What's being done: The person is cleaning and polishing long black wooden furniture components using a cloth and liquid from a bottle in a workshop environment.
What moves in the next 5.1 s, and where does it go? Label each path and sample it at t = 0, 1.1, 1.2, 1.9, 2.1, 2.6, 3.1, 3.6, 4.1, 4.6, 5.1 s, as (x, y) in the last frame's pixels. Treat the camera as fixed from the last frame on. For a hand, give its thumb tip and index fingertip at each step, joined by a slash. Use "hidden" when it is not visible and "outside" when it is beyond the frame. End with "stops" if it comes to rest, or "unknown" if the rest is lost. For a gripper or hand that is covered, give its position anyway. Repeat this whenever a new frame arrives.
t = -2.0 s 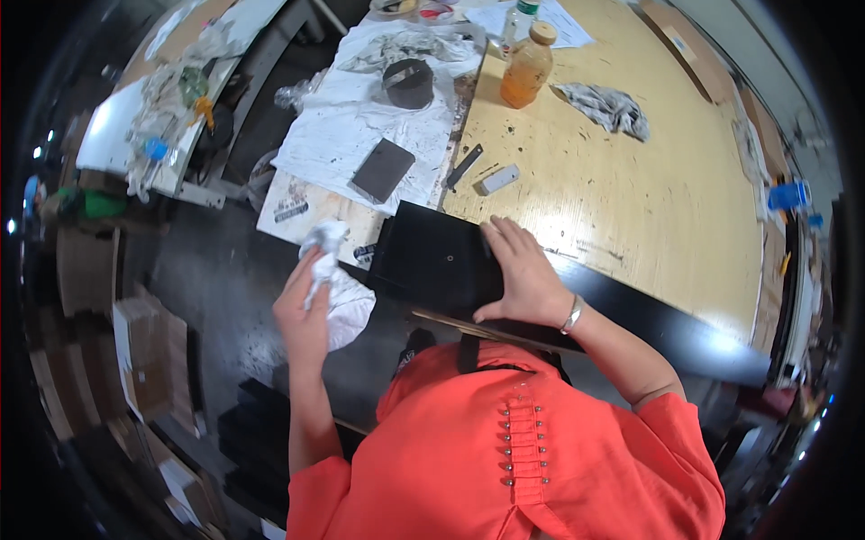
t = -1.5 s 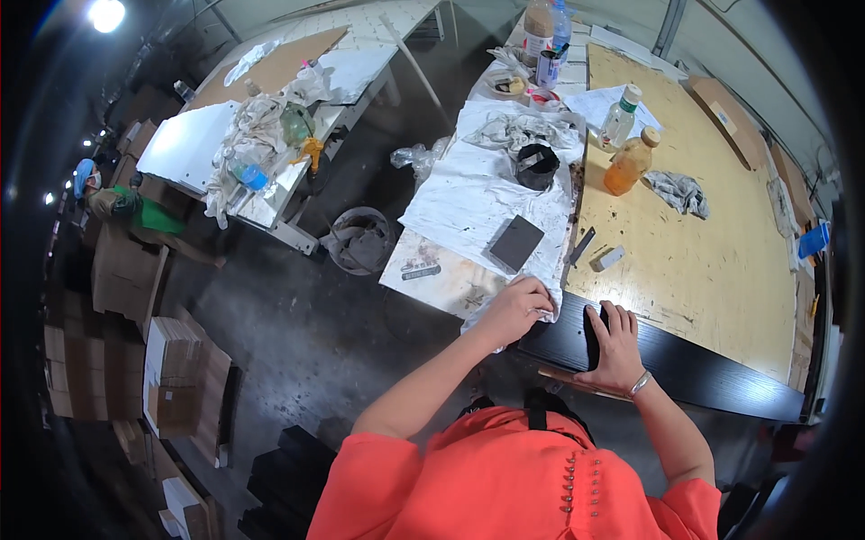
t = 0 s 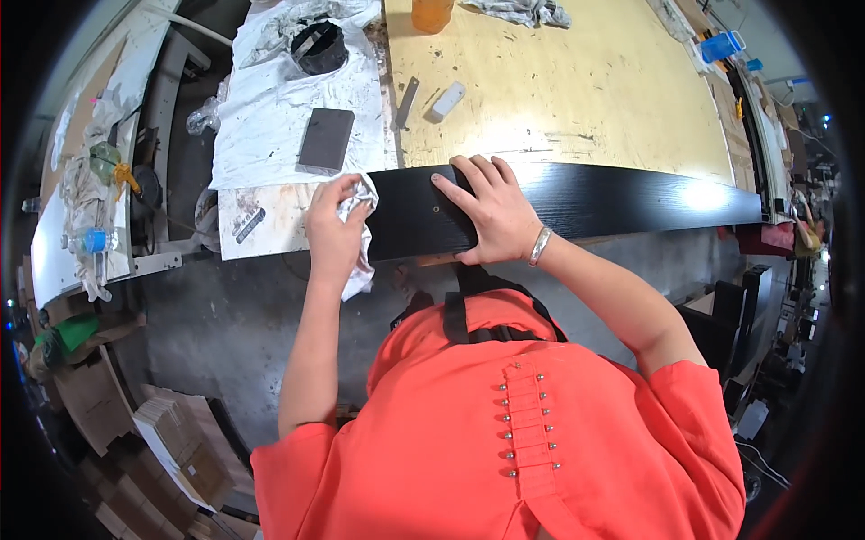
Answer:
stained white wiping cloth: (358, 232) (377, 300) (379, 315) (379, 350) (384, 346) (387, 312) (398, 313) (409, 305) (501, 88) (489, 96) (489, 96)
small gray and black applicator pad: (445, 101) (445, 101) (445, 101) (431, 99) (410, 142) (367, 229) (359, 151) (448, 103) (520, 168) (472, 156) (387, 106)
left hand: (362, 215)/(356, 191) (376, 295)/(373, 294) (370, 303)/(367, 300) (360, 339)/(355, 334) (364, 337)/(358, 333) (446, 290)/(421, 250) (449, 286)/(422, 243) (400, 296)/(394, 272) (497, 87)/(503, 66) (302, 67)/(287, 72) (311, 53)/(309, 52)
right hand: (463, 249)/(440, 178) (464, 250)/(444, 179) (463, 249)/(444, 179) (444, 95)/(439, 99) (421, 129)/(404, 132) (383, 221)/(361, 216) (375, 165)/(355, 162) (448, 108)/(448, 104) (526, 170)/(516, 164) (480, 165)/(471, 152) (387, 103)/(387, 106)

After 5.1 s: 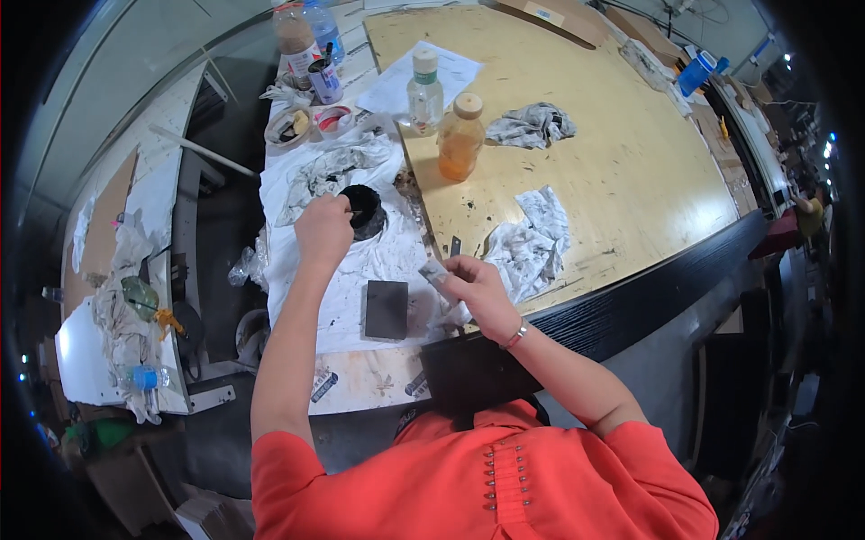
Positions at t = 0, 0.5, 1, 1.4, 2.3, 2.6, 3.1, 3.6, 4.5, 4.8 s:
stained white wiping cloth: (527, 251) (527, 251) (527, 251) (527, 251) (527, 251) (527, 251) (540, 241) (537, 264) (452, 517) (456, 487)
small gray and black applicator pad: (437, 275) (391, 235) (381, 217) (378, 222) (381, 223) (446, 236) (587, 257) (608, 241) (440, 370) (433, 308)
thin metal stirring spatula: (351, 213) (339, 217) (343, 232) (341, 229) (346, 220) (352, 213) (343, 210) stops
left hand: (344, 213)/(342, 211) (328, 220)/(325, 220) (328, 238)/(330, 240) (332, 236)/(335, 240) (338, 230)/(339, 234) (339, 228)/(330, 228) (519, 266)/(514, 242) (445, 273)/(447, 251) (410, 489)/(405, 491) (422, 442)/(414, 436)
right hand: (438, 277)/(436, 274) (398, 224)/(397, 229) (387, 205)/(384, 213) (388, 208)/(378, 215) (394, 212)/(386, 219) (456, 226)/(443, 231) (592, 251)/(574, 250) (604, 235)/(593, 238) (444, 358)/(433, 348) (435, 281)/(424, 292)

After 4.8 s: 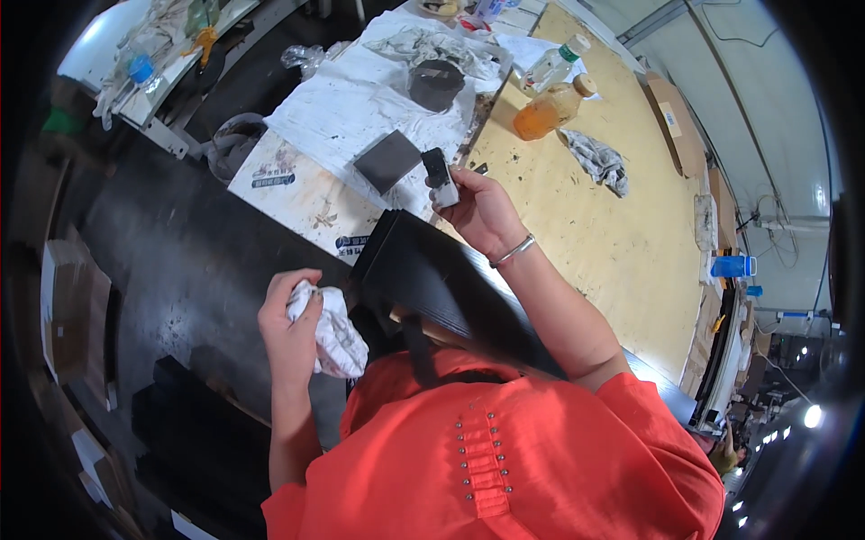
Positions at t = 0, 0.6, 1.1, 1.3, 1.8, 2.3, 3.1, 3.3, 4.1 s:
stained white wiping cloth: (331, 332) (432, 79) (432, 79) (432, 79) (432, 79) (220, 184) (244, 319) (255, 300) (407, 250)
small gray and black applicator pad: (441, 178) (452, 126) (458, 109) (453, 108) (463, 130) (392, 249) (399, 205) (403, 214) (440, 211)
thin metal stirring spatula: (431, 72) (427, 78) (431, 94) (427, 84) (433, 71) stops
left hand: (315, 292)/(315, 278) (413, 82)/(399, 79) (417, 103)/(416, 109) (412, 93)/(411, 99) (397, 86)/(388, 97) (164, 183)/(168, 182) (217, 293)/(219, 296) (242, 285)/(234, 273) (384, 243)/(384, 223)
right hand: (454, 170)/(438, 169) (463, 123)/(451, 121) (467, 106)/(457, 105) (464, 106)/(454, 105) (473, 126)/(459, 125) (402, 259)/(394, 237) (402, 225)/(397, 208) (409, 220)/(408, 204) (441, 214)/(447, 209)

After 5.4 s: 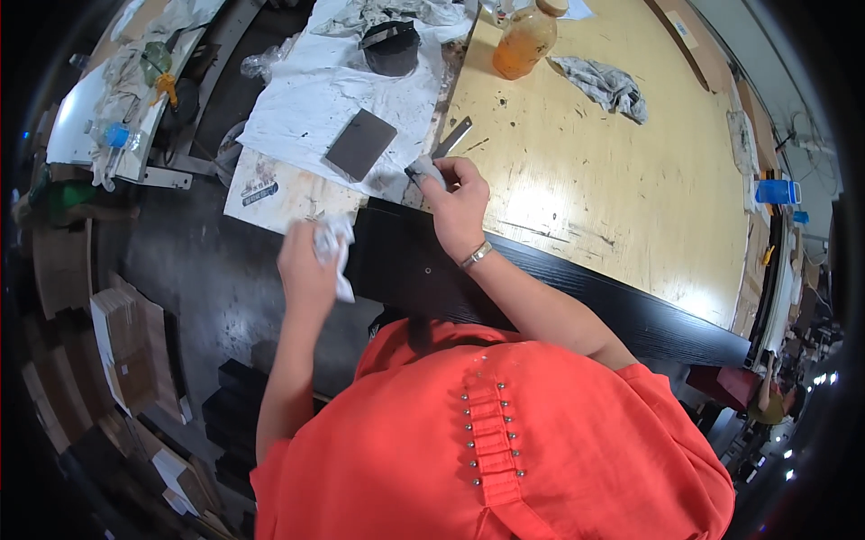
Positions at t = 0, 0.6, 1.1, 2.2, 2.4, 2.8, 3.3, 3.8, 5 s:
stained white wiping cloth: (334, 251) (362, 236) (293, 271) (289, 269) (291, 267) (278, 265) (445, 221) (495, 229) (427, 206)
small gray and black applicator pad: (426, 170) (421, 168) (437, 163) (540, 237) (482, 220) (600, 264) (598, 279) (589, 274) (617, 277)
left hand: (333, 246)/(326, 228) (356, 220)/(348, 195) (288, 246)/(278, 245) (288, 252)/(280, 252) (290, 248)/(283, 248) (278, 241)/(273, 232) (519, 247)/(522, 244) (551, 260)/(557, 254) (438, 219)/(441, 208)
right hand: (422, 179)/(430, 169) (421, 176)/(430, 165) (432, 174)/(446, 165) (522, 234)/(535, 237) (480, 223)/(495, 226) (594, 256)/(602, 264) (602, 275)/(601, 281) (588, 275)/(591, 280) (617, 285)/(625, 283)

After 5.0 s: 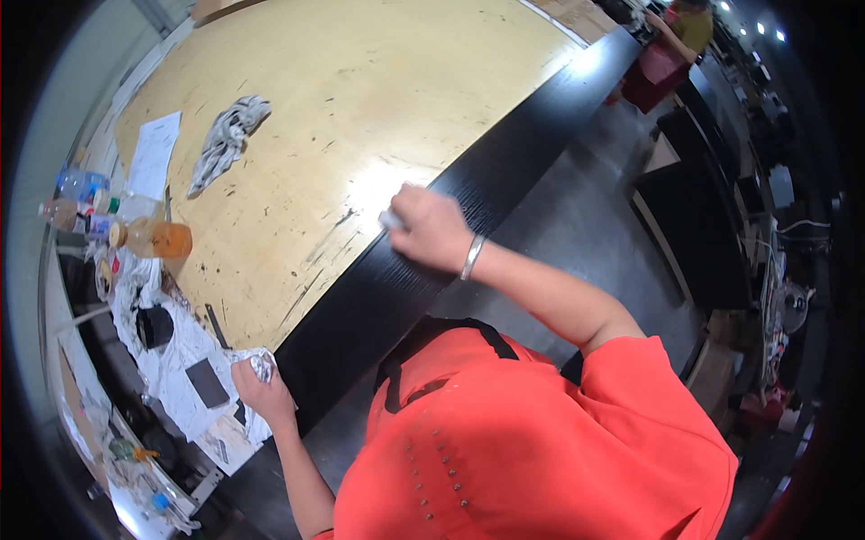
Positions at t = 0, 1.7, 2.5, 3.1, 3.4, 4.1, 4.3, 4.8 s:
stained white wiping cloth: (255, 366) (442, 150) (499, 140) (370, 267) (271, 361) (461, 147) (375, 238) (530, 76)
small gray and black applicator pad: (392, 219) (610, 33) (590, 72) (592, 67) (592, 62) (603, 62) (586, 63) (583, 62)
left hand: (267, 364)/(256, 361) (451, 153)/(442, 148) (514, 137)/(512, 118) (378, 270)/(374, 244) (241, 363)/(238, 358) (432, 152)/(407, 140) (353, 227)/(339, 224) (528, 76)/(519, 59)
right hand: (400, 223)/(406, 210) (607, 35)/(609, 33) (590, 68)/(586, 63) (593, 60)/(588, 60) (594, 55)/(590, 56) (598, 52)/(593, 52) (587, 54)/(584, 54) (584, 57)/(581, 58)

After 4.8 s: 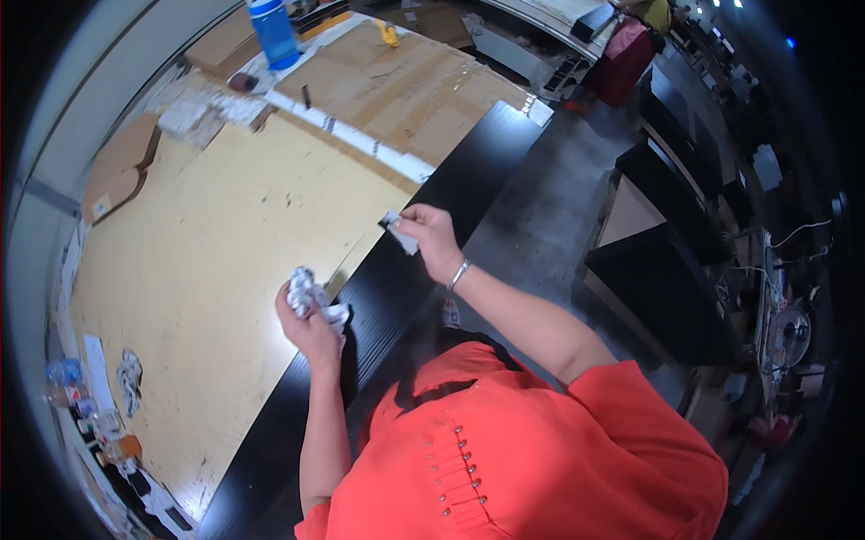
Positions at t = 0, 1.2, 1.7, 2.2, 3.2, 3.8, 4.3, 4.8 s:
stained white wiping cloth: (314, 298) (424, 177) (420, 180) (417, 179) (345, 215) (222, 436) (230, 430) (228, 430)
small gray and black applicator pad: (400, 231) (510, 108) (547, 132) (543, 140) (498, 205) (371, 389) (382, 366) (352, 421)
left hand: (312, 300)/(295, 280) (418, 188)/(418, 157) (414, 188)/(412, 159) (411, 187)/(410, 159) (335, 204)/(321, 187) (216, 446)/(204, 440) (225, 435)/(210, 427) (227, 435)/(210, 425)
right hand: (399, 223)/(398, 221) (509, 112)/(507, 107) (546, 137)/(548, 130) (538, 147)/(543, 139) (497, 210)/(502, 199) (381, 375)/(380, 366) (387, 359)/(389, 349) (359, 411)/(356, 402)

